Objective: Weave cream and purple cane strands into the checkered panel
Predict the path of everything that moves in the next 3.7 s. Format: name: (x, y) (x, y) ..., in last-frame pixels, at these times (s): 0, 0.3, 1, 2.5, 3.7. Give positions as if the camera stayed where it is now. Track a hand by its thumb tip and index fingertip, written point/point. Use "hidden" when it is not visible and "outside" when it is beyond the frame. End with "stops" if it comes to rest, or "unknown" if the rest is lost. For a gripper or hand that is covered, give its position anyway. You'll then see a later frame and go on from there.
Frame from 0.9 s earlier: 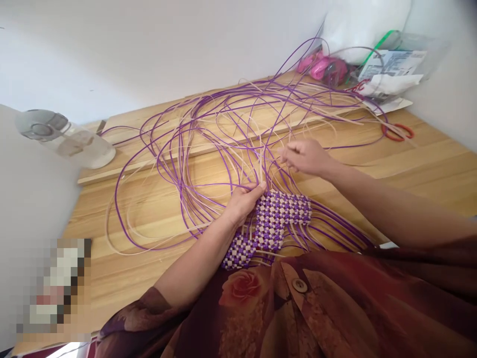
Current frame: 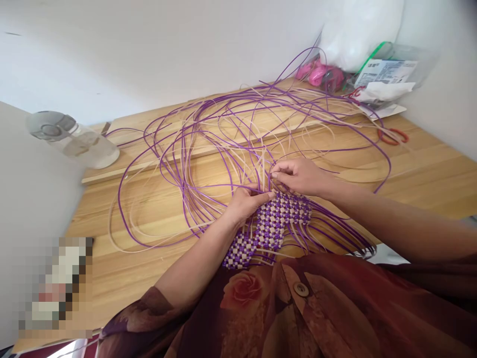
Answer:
right hand: (272, 177)/(274, 181) (270, 178)/(272, 181) (266, 181)/(264, 184) (275, 177)/(270, 177) (280, 188)/(283, 194)

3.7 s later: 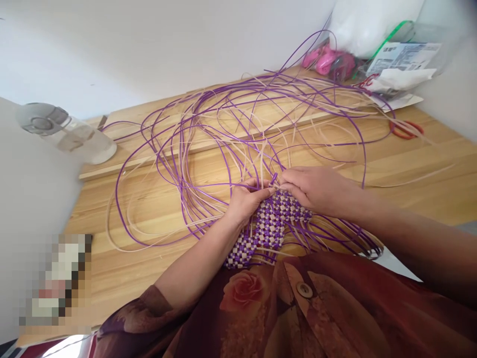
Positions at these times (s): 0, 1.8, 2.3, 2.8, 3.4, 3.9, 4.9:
pair of cream cane strands: (277, 186) (285, 189) (277, 197) (269, 179) (280, 188) (272, 180) hidden
right hand: (283, 186)/(286, 191) (297, 203)/(293, 204) (288, 219)/(284, 219) (268, 179)/(271, 182) (287, 188)/(289, 191) (269, 180)/(274, 178) unknown

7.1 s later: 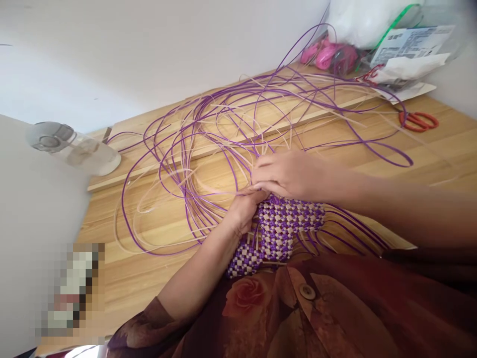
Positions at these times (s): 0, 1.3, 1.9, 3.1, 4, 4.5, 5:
bunch of purple and cream cane strands: hidden (283, 208) (280, 193) (282, 166) (339, 147) (347, 123) (353, 102)
left hand: (276, 191)/(272, 190) (277, 194)/(273, 202) (276, 191)/(267, 203) (279, 211)/(272, 188) (282, 202)/(266, 196) stops

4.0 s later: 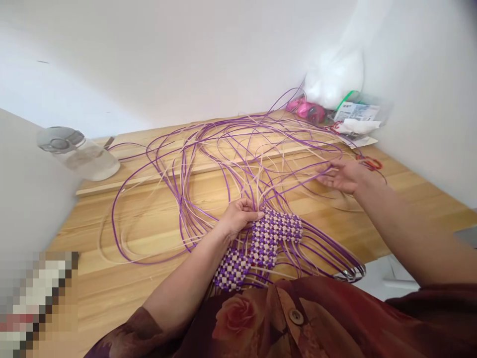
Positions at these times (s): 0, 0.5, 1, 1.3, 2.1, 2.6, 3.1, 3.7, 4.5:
bunch of purple and cream cane strands: (313, 175) (318, 158) (322, 144) (316, 132) hidden hidden hidden hidden hidden
pair of cream cane strands: hidden hidden hidden (262, 185) (264, 190) (267, 199) (272, 225) (270, 224) (267, 223)
left hand: (269, 215)/(256, 210) (269, 214)/(256, 211) (269, 213)/(257, 211) (268, 214)/(257, 211) (269, 215)/(258, 211) (269, 219)/(253, 219) (267, 214)/(258, 220) (269, 212)/(260, 214) (269, 213)/(260, 213)

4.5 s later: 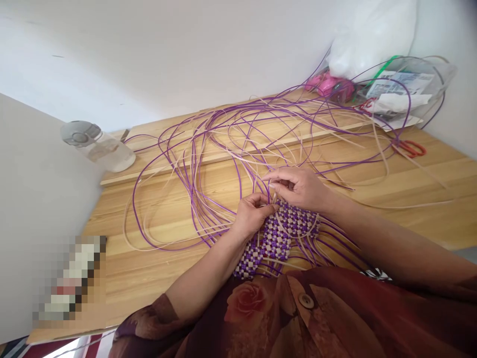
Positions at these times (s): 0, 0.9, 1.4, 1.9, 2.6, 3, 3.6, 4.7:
pair of cream cane strands: (279, 217) (278, 221) (278, 222) (279, 222) (280, 221) (287, 211) (275, 197) (273, 197)
right hand: (273, 185)/(265, 185) (284, 194)/(280, 198) (279, 201)/(284, 208) (283, 202)/(290, 210) (285, 204)/(288, 204) (292, 214)/(292, 215) (277, 194)/(275, 199) (277, 195)/(272, 194)

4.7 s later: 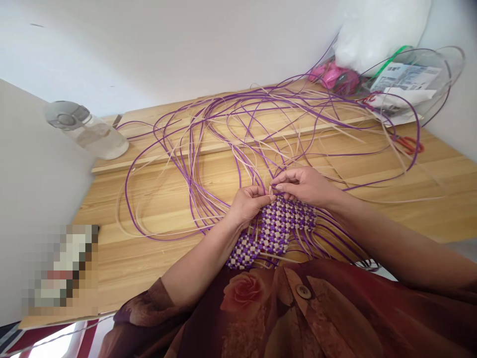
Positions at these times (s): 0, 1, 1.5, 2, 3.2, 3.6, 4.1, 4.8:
pair of purple cane strands: (282, 175) (262, 189) (221, 175) (173, 158) (205, 174) (215, 193) (183, 193) (212, 205)
right hand: (275, 187)/(271, 186) (263, 185)/(267, 187) unknown

